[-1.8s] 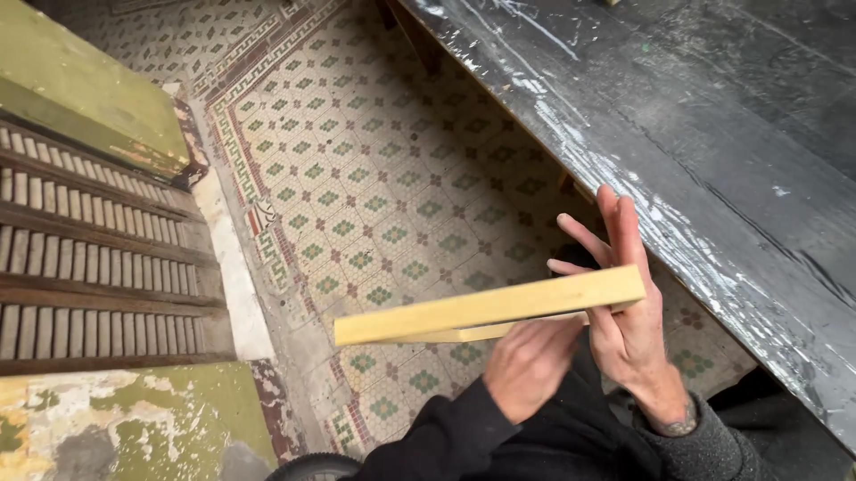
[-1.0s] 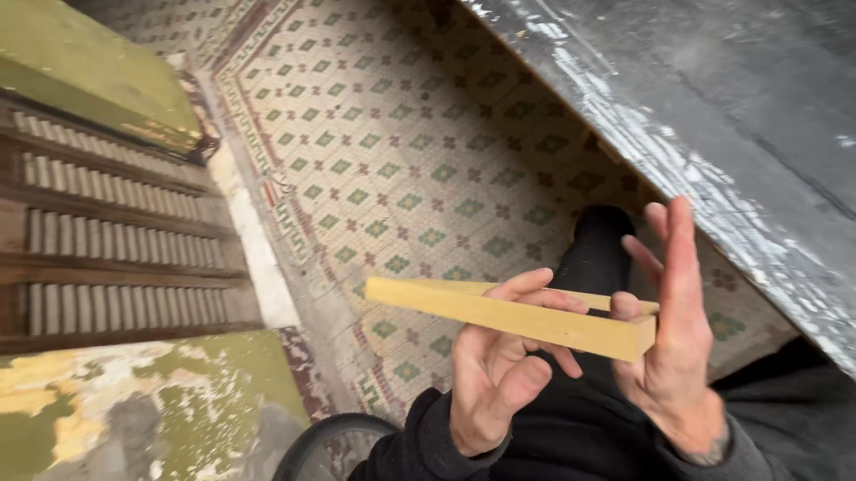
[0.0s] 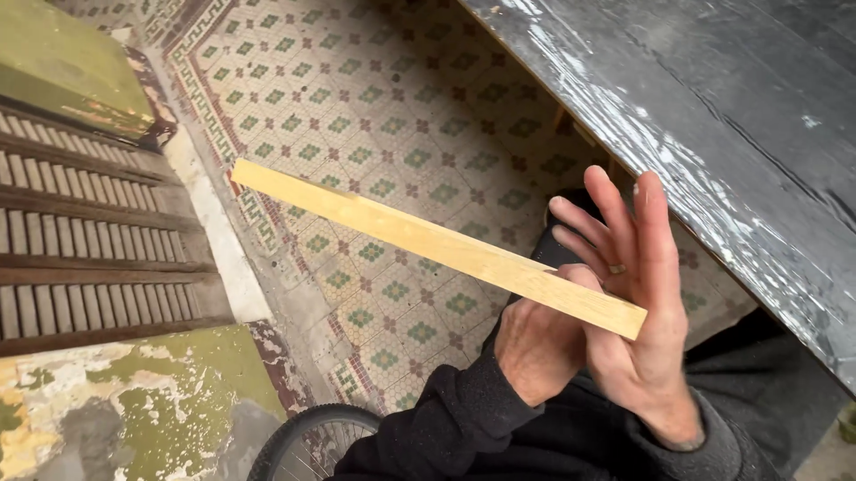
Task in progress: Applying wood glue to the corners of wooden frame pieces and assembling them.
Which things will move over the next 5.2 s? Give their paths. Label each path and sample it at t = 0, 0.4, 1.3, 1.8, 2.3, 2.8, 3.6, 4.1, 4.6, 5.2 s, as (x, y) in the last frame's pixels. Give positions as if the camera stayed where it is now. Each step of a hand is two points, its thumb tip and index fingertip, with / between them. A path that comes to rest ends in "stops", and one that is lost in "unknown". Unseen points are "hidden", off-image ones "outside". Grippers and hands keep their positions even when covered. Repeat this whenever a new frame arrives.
light wooden rectangular frame: (439, 249) (440, 329) (468, 277) (471, 263) (489, 275) (411, 239) (517, 247) (507, 252) (467, 310) (409, 337)
left hand: (598, 318)/(594, 287) (494, 291)/(504, 279) (454, 285)/(459, 296) (429, 268)/(438, 276) (449, 270)/(462, 209) (559, 285)/(573, 265) (576, 321)/(571, 229) (529, 289)/(541, 254) (529, 318)/(494, 287) (534, 355)/(498, 329)
right hand: (572, 276)/(653, 178) (613, 260)/(675, 177) (666, 255)/(750, 192) (667, 258)/(754, 188) (610, 307)/(687, 235) (647, 335)/(741, 254) (612, 305)/(748, 253) (704, 400)/(700, 246) (715, 424)/(632, 305) (762, 440)/(583, 322)

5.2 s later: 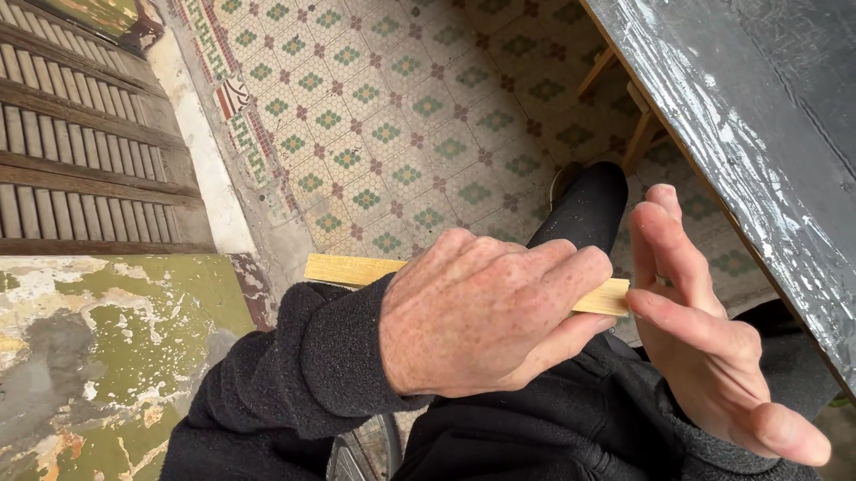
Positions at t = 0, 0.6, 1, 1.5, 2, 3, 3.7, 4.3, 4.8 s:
light wooden rectangular frame: (461, 287) (462, 283) (463, 282) (480, 289) (485, 291) (485, 287) (508, 303) (577, 342) outside
left hand: (608, 324)/(568, 291) (606, 330)/(579, 288) (606, 329)/(577, 288) (591, 337)/(579, 303) (587, 343)/(574, 313) (584, 362)/(567, 325) (601, 379)/(576, 330) (531, 317)/(516, 285) (525, 142)/(539, 113)
right hand: (839, 440)/(638, 296) (763, 469)/(637, 304) (687, 448)/(635, 307) (637, 372)/(743, 247) (698, 380)/(829, 241) (728, 471)/(747, 372) (751, 480)/(805, 333) (784, 460)/(775, 294) (755, 360)/(704, 316)

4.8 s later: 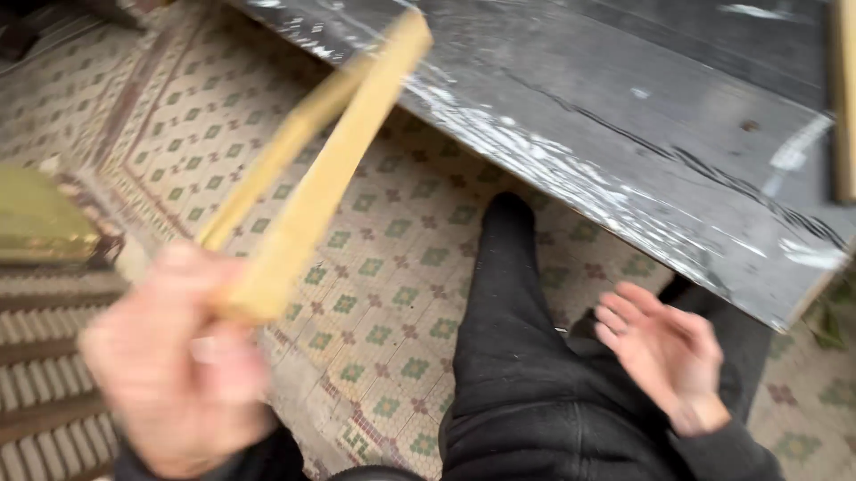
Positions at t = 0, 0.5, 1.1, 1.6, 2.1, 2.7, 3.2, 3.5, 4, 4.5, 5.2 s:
light wooden rectangular frame: (318, 167) (604, 70) (572, 92) stops
left hand: (258, 305)/(274, 269) (626, 187)/(630, 178) (439, 235)/(478, 163) (350, 260)/(378, 163) (359, 255)/(378, 181) (374, 279)/(406, 196) (425, 311)/(443, 228) (460, 312)/(457, 241) (413, 255)/(424, 194) (455, 253)/(481, 257) (427, 265)/(489, 216)
right hand: (674, 311)/(620, 289) (539, 218)/(521, 196) (534, 323)/(516, 251) (428, 352)/(428, 243) (417, 358)/(418, 250) (448, 368)/(449, 263) (467, 333)/(454, 241) (480, 325)/(465, 231) (486, 383)/(445, 297) (557, 279)/(542, 289) (535, 286)/(527, 278)

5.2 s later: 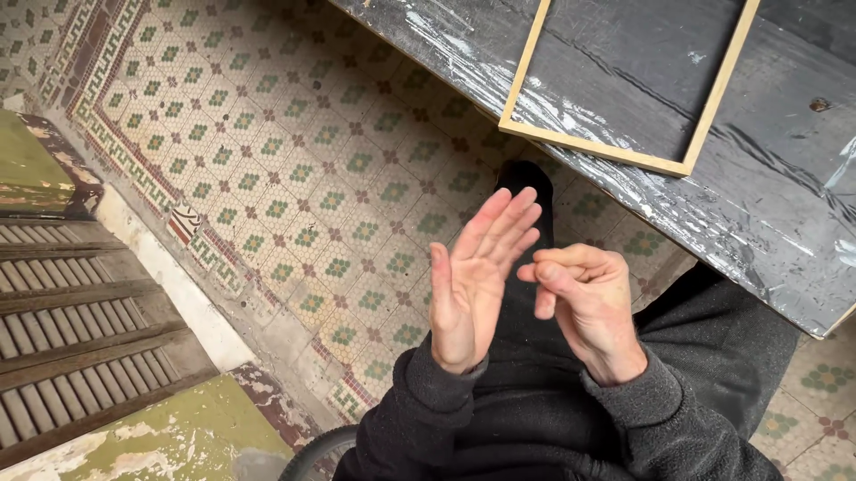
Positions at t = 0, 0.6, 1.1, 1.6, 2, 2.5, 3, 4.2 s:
left hand: (434, 244)/(506, 189) (444, 285)/(526, 234) (423, 299)/(518, 236) (429, 288)/(527, 232) (489, 304)/(543, 244) (508, 314)/(525, 257) (464, 294)/(481, 241) (593, 279)/(597, 273)
right hand: (550, 265)/(542, 256) (558, 234)/(552, 217) (543, 239)/(537, 237) (545, 245)/(546, 241) (563, 232)/(538, 206) (532, 286)/(537, 211) (559, 237)/(539, 210) (600, 378)/(568, 275)

